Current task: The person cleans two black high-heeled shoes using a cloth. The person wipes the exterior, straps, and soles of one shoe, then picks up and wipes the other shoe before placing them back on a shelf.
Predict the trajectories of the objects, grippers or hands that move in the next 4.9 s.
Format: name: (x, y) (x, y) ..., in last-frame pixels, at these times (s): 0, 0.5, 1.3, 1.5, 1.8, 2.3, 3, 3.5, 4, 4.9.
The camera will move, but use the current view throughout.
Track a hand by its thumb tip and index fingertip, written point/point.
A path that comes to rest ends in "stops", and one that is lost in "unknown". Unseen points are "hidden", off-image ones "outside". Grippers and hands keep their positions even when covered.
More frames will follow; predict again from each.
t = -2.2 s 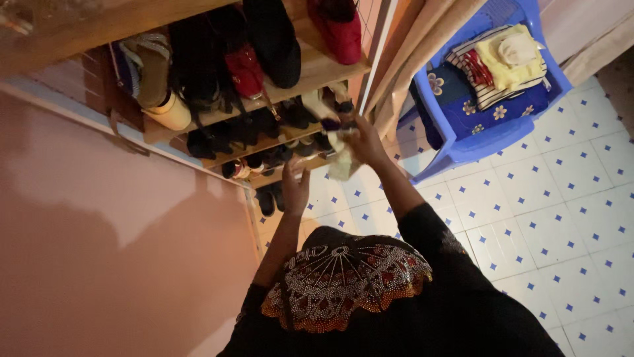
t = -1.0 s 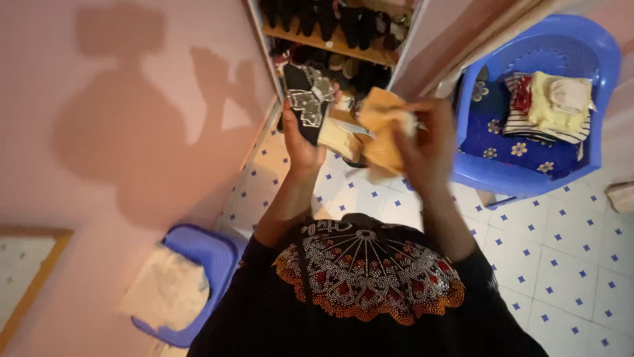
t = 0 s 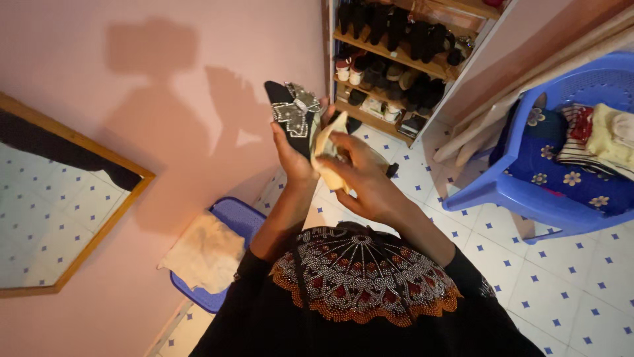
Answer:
black high-heeled shoe with sparkly bow: (309, 129) (332, 125) (347, 131) (383, 170) (317, 115) (307, 111) (361, 106) (361, 110) (343, 107) (324, 129)
pale yellow wiping cloth: (330, 151) (338, 163) (325, 128) (338, 103) (331, 134) (351, 179) (367, 158) (368, 160) (373, 159) (397, 120)
left hand: (273, 126)/(309, 100) (305, 116)/(340, 93) (316, 124)/(317, 100) (330, 126)/(337, 109) (287, 104)/(304, 89) (254, 121)/(275, 99) (295, 110)/(323, 104) (298, 112)/(325, 106) (293, 121)/(301, 98) (296, 128)/(289, 108)
right hand: (337, 193)/(321, 162) (317, 185)/(333, 133) (324, 171)/(331, 134) (333, 144)/(327, 118) (339, 157)/(325, 141) (350, 165)/(345, 159) (386, 137)/(383, 135) (385, 138)/(383, 136) (389, 142)/(394, 129) (386, 140)/(395, 141)

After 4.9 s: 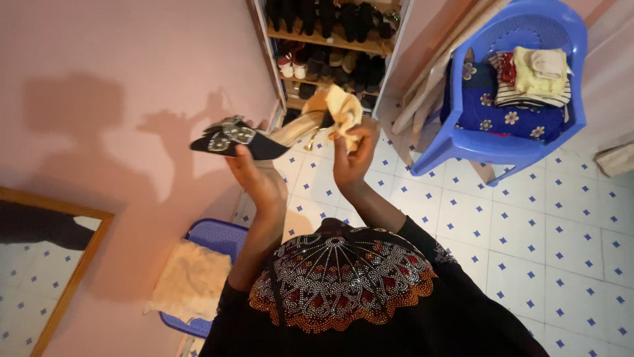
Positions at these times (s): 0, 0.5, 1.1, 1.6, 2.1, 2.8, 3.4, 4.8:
black high-heeled shoe with sparkly bow: (272, 141) (279, 148) (278, 137) (278, 142) (274, 144) (300, 157) (303, 149) (277, 141)
pale yellow wiping cloth: (342, 114) (326, 151) (310, 159) (307, 165) (334, 122) (344, 100) (364, 110) (354, 154)
left hand: (242, 148)/(231, 128) (223, 163)/(239, 140) (256, 158)/(267, 143) (261, 148)/(280, 140) (263, 146)/(286, 144) (291, 153)/(314, 158) (289, 142)/(316, 149) (271, 140)/(286, 140)
right hand: (336, 136)/(345, 135) (333, 136)/(340, 110) (302, 164)/(306, 127) (303, 169)/(305, 139) (333, 153)/(340, 117) (349, 93)/(341, 79) (366, 118)/(368, 102) (381, 125)/(368, 125)

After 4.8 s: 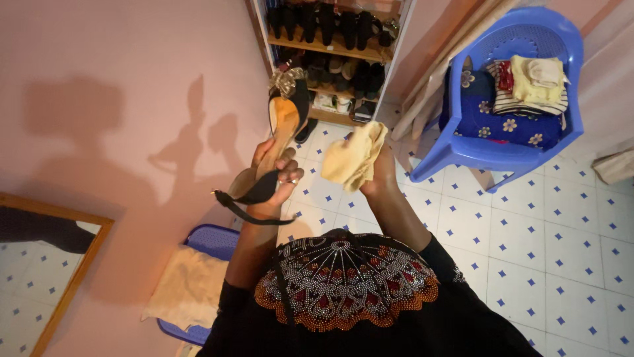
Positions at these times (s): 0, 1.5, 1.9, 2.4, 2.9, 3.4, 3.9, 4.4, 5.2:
black high-heeled shoe with sparkly bow: (278, 142) (311, 139) (317, 159) (318, 150) (296, 134) (288, 112) (309, 118) stops
pale yellow wiping cloth: (354, 156) (359, 79) (342, 88) (360, 107) (327, 140) (296, 136) (301, 128) (296, 131) (295, 130)
left hand: (272, 141)/(287, 141) (310, 161)/(294, 120) (313, 160)/(316, 145) (311, 156)/(325, 152) (285, 141)/(300, 135) (266, 138)/(285, 125) (291, 151)/(306, 155) (281, 143)/(302, 150) (284, 142)/(299, 143)
right hand: (381, 128)/(368, 127) (384, 78)/(389, 61) (373, 100)/(372, 87) (352, 98)/(343, 90) (325, 139)/(328, 121) (300, 172)/(285, 141) (282, 140)/(302, 112) (280, 143)/(296, 114) (285, 140)/(297, 114)

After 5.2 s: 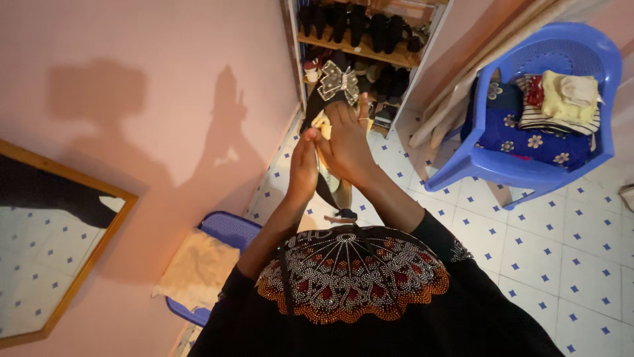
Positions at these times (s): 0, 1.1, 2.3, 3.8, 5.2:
black high-heeled shoe with sparkly bow: (329, 114) (341, 133) (320, 132) (324, 129) (320, 133)
pale yellow wiping cloth: (321, 123) (367, 146) (368, 130) (378, 124) (388, 148)
left hand: (307, 135)/(321, 138) (335, 153)/(327, 124) (316, 144)/(305, 120) (343, 156)/(319, 118) (346, 166)/(318, 127)
right hand: (310, 131)/(324, 107) (342, 143)/(348, 127) (357, 144)/(358, 123) (367, 124)/(377, 112) (369, 136)/(374, 128)

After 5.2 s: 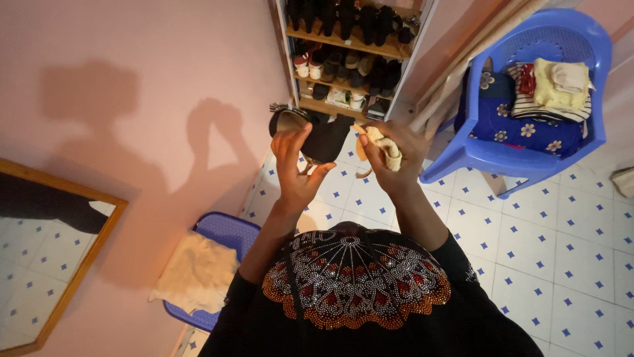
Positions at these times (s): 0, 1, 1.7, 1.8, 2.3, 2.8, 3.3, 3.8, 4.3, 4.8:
black high-heeled shoe with sparkly bow: (312, 134) (316, 138) (294, 135) (294, 133) (293, 118) (301, 122) (297, 121) (323, 157) (331, 143) (350, 130)
pale yellow wiping cloth: (381, 147) (370, 145) (363, 147) (362, 144) (368, 154) (365, 165) (374, 154) (353, 138) (349, 149) (366, 155)
left hand: (339, 166)/(309, 128) (341, 167)/(319, 128) (329, 157)/(318, 133) (329, 155)/(305, 128) (279, 140)/(267, 109) (264, 132)/(270, 105) (265, 136)/(267, 102) (327, 189)/(306, 131) (351, 176)/(330, 137) (348, 178)/(340, 134)
right hand: (362, 136)/(367, 127) (348, 147)/(352, 124) (341, 156)/(346, 119) (350, 143)/(351, 114) (368, 142)/(358, 126) (360, 146)/(361, 143) (384, 129)/(379, 130) (359, 151)/(350, 130) (359, 134)/(335, 138) (363, 130)/(350, 128)

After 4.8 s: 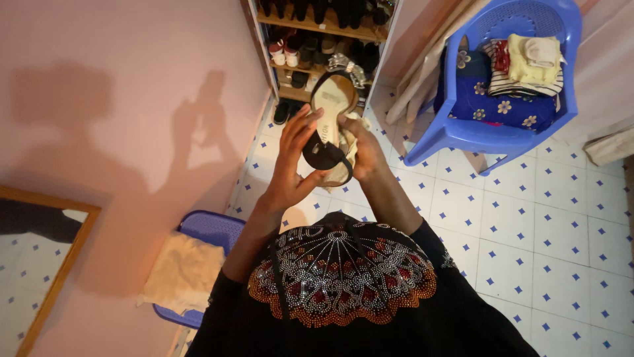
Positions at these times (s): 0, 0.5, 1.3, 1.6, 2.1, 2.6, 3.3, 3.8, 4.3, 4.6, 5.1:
black high-heeled shoe with sparkly bow: (330, 119) (343, 118) (330, 126) (299, 95) (261, 80) (243, 89) (251, 83) (322, 78) (318, 87) (330, 105) (333, 104)
pale yellow wiping cloth: (350, 144) (350, 148) (397, 100) (370, 123) (336, 159) (326, 172) (347, 164) (316, 103) (312, 115) (323, 100) (322, 104)
left hand: (330, 170)/(317, 125) (295, 141)/(309, 117) (317, 148)/(322, 125) (296, 124)/(294, 101) (288, 111)/(259, 84) (281, 116)/(245, 96) (274, 119)/(253, 87) (306, 128)/(306, 106) (303, 136)/(308, 119) (316, 138)/(321, 120) (319, 139)/(324, 122)
right hand: (344, 118)/(332, 116) (360, 118)/(356, 114) (401, 107)/(399, 86) (401, 102)/(389, 100) (321, 145)/(314, 133) (308, 159)/(304, 154) (369, 135)/(361, 136) (319, 141)/(311, 110) (312, 147)/(309, 106) (324, 113)/(331, 82) (321, 119)/(328, 86)

